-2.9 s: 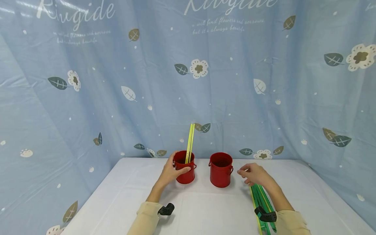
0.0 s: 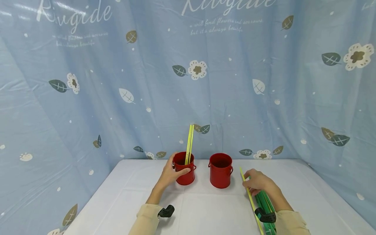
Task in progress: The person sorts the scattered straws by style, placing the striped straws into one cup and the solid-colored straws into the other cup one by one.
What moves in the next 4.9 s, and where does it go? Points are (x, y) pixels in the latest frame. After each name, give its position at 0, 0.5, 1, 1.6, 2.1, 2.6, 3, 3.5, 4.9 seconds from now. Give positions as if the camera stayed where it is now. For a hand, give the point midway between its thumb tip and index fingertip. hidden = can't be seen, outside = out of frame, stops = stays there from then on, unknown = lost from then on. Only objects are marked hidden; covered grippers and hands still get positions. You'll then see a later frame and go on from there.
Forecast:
yellow straw: (251, 200) (251, 198) (247, 190) (243, 179) (230, 170) (219, 162) (211, 146) (199, 133) (188, 147)
right hand: (245, 183) (245, 182) (245, 176) (240, 165) (227, 163) (218, 159) (209, 145) (198, 132) (186, 151)

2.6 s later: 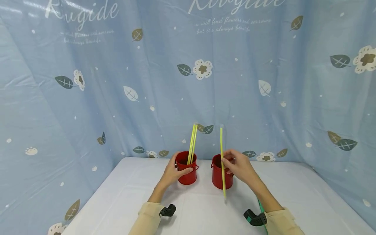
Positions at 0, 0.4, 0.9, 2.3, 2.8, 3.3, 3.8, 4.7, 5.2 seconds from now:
yellow straw: (223, 163) (214, 147) (203, 133) (191, 146) (190, 147) stops
right hand: (221, 160) (213, 146) (202, 132) (189, 151) (187, 151) (191, 151) (206, 152) (240, 167) (255, 179)

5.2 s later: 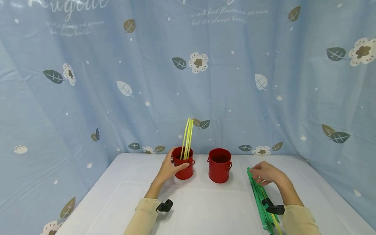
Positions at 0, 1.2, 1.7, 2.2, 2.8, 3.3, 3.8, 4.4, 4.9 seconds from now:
yellow straw: (267, 200) (267, 200) (266, 200) (265, 200) (265, 191) (262, 179) (255, 166) (235, 159) (216, 160)
right hand: (251, 173) (261, 186) (261, 189) (259, 189) (260, 176) (256, 163) (253, 152) (236, 150) (216, 149)

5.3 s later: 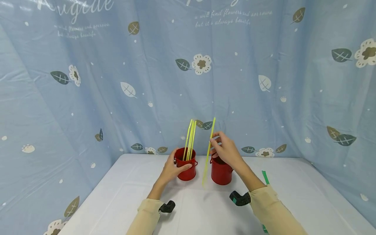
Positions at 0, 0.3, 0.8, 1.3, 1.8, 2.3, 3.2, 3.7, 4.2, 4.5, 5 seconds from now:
yellow straw: (209, 151) (205, 140) (199, 131) (194, 139) (190, 144) stops
right hand: (209, 140) (206, 129) (201, 120) (195, 131) (189, 140) (187, 142) (187, 145) (190, 147) (197, 149) (204, 154) (220, 159)

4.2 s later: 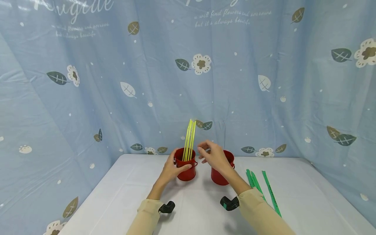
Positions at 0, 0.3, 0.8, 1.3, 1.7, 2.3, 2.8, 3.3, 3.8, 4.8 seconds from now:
left hand: (182, 157) (183, 157) (182, 157) (182, 157) (182, 157) (181, 157) (182, 150) (188, 149) (203, 152) (221, 159)
right hand: (196, 149) (204, 155) (220, 159) (237, 154) (243, 160) (245, 162) (249, 165) (250, 168) (253, 169) (262, 172)

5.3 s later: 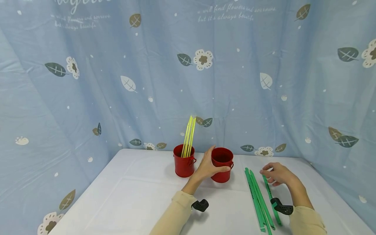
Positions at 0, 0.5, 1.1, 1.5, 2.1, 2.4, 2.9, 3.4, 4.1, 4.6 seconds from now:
green wrapped straw: (271, 196) (271, 196) (271, 196) (268, 197) (268, 197) (268, 196) (269, 192) (267, 184) (255, 169) (245, 156)
right hand: (263, 172) (265, 177) (265, 184) (265, 185) (264, 185) (265, 185) (265, 180) (263, 170) (254, 154) (246, 142)

